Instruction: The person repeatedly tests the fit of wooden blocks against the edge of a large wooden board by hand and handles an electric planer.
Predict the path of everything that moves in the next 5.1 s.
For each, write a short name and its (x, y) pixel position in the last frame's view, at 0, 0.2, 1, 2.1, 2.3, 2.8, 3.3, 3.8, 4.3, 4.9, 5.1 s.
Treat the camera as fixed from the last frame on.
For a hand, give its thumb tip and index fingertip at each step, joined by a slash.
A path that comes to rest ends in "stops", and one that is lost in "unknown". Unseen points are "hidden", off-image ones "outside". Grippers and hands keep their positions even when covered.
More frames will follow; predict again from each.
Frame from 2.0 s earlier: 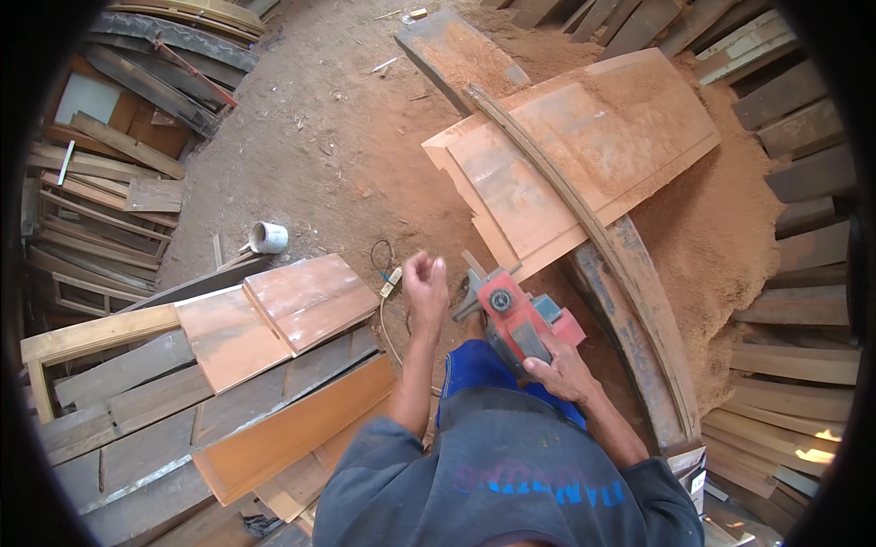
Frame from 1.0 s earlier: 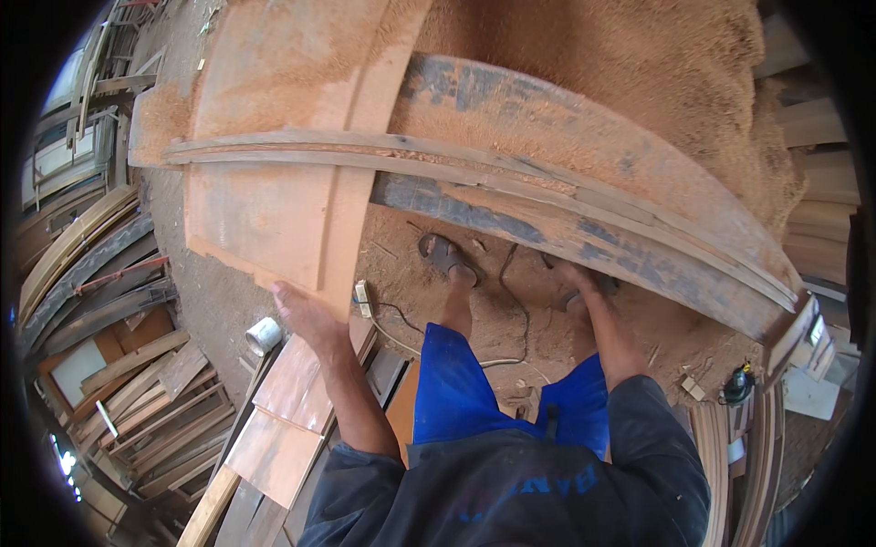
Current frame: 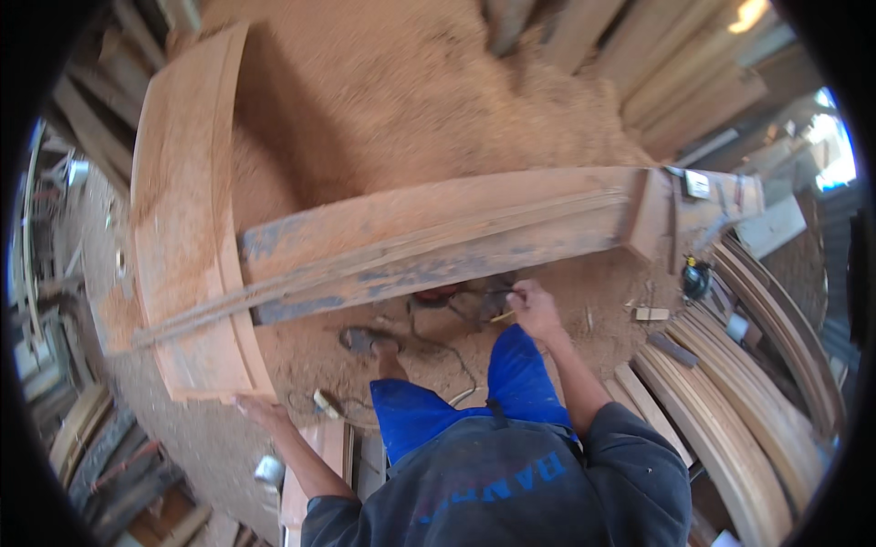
small grooved wooden block: (649, 213) (655, 212) (355, 283) (288, 388) (278, 385) (212, 388) (266, 430) (282, 443) (282, 398) (271, 394) (265, 390)
left hand: (241, 387)/(240, 387) (254, 385)/(259, 373) (336, 367)/(331, 345) (272, 390)/(278, 379) (262, 388)/(270, 375) (195, 392)/(202, 381) (257, 443)/(258, 409) (272, 449)/(270, 417) (273, 398)/(277, 389) (259, 393)/(263, 385) (256, 387)/(263, 387)
right hand: (510, 296)/(517, 289) (638, 240)/(663, 235) (397, 332)/(382, 261) (218, 297)/(205, 269) stops

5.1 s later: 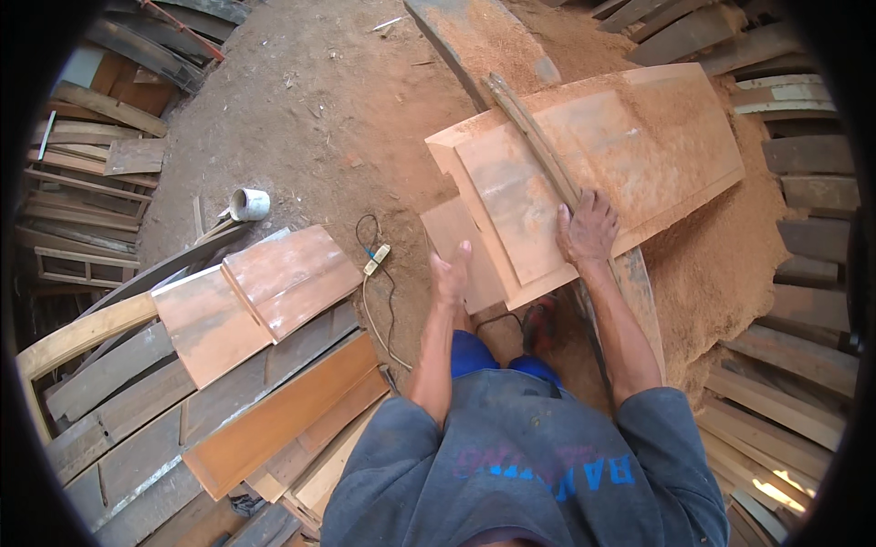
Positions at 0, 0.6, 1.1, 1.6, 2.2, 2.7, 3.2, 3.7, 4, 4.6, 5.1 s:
small grooved wooden block: (463, 256) (420, 163) (431, 197) (478, 278) (465, 256) (438, 280) (646, 429) (649, 456) (650, 468) stops
left hand: (468, 248)/(449, 241) (419, 147)/(411, 151) (427, 184)/(415, 174) (478, 267)/(455, 251) (474, 246)/(456, 235) (454, 264)/(439, 243) (486, 298)/(481, 298) (442, 225)/(448, 211) (463, 241)/(465, 224) (476, 260)/(481, 236) (496, 288)/(500, 281)
right hand: (565, 210)/(588, 190) (568, 214)/(591, 195) (564, 208)/(588, 190) (564, 208)/(587, 191) (568, 210)/(591, 191) (574, 217)/(600, 197) (614, 407)/(599, 402) (625, 446)/(614, 446) (561, 418)/(562, 416) (514, 336)/(523, 331) (535, 340)/(545, 335)

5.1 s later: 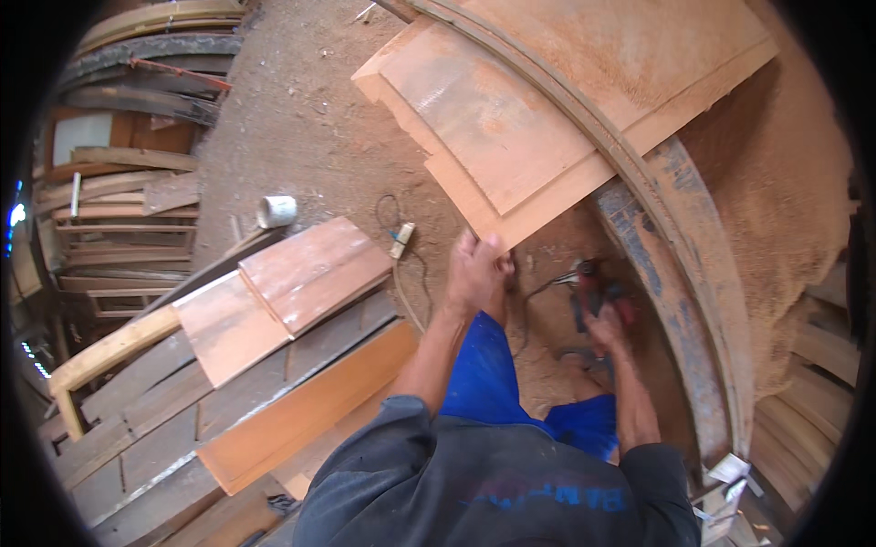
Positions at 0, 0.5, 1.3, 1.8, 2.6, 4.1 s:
red electric planer: (597, 299) (488, 311) (511, 274) (441, 186) (327, 73) (593, 322)
left hand: (491, 234)/(499, 226) (492, 335)/(479, 320) (515, 308)/(490, 280) (449, 224)/(437, 201) (346, 106)/(346, 99) (383, 114)/(383, 110)
right hand: (583, 308)/(598, 300) (484, 343)/(494, 317) (515, 332)/(530, 317) (440, 228)/(468, 226) (313, 94)/(344, 102) (580, 315)/(593, 300)

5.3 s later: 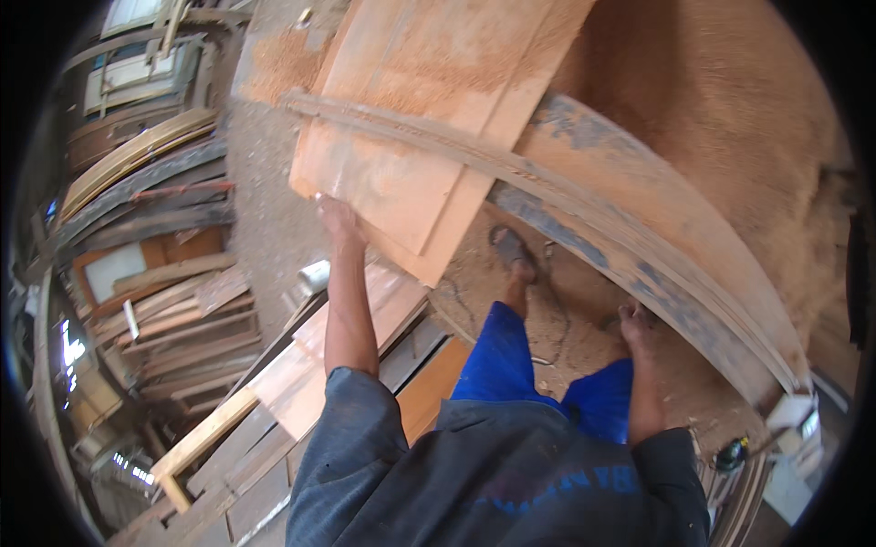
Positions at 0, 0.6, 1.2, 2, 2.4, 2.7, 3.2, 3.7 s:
small grooved wooden block: (790, 412) (802, 420) (772, 334) (382, 294) (331, 262) (292, 232) (291, 221) (325, 267)
left hand: (317, 192)/(336, 182) (455, 233)/(458, 241) (571, 327)/(571, 307) (422, 260)/(425, 246) (376, 233)/(389, 222) (326, 205)/(341, 196) (318, 197)/(329, 191) (375, 236)/(375, 227)
right hand: (622, 310)/(633, 302) (798, 385)/(811, 385) (750, 333)/(768, 316) (428, 121)/(427, 82) (433, 129)/(431, 93) (443, 132)/(444, 95) (434, 131)/(436, 92) (430, 130)/(429, 91)

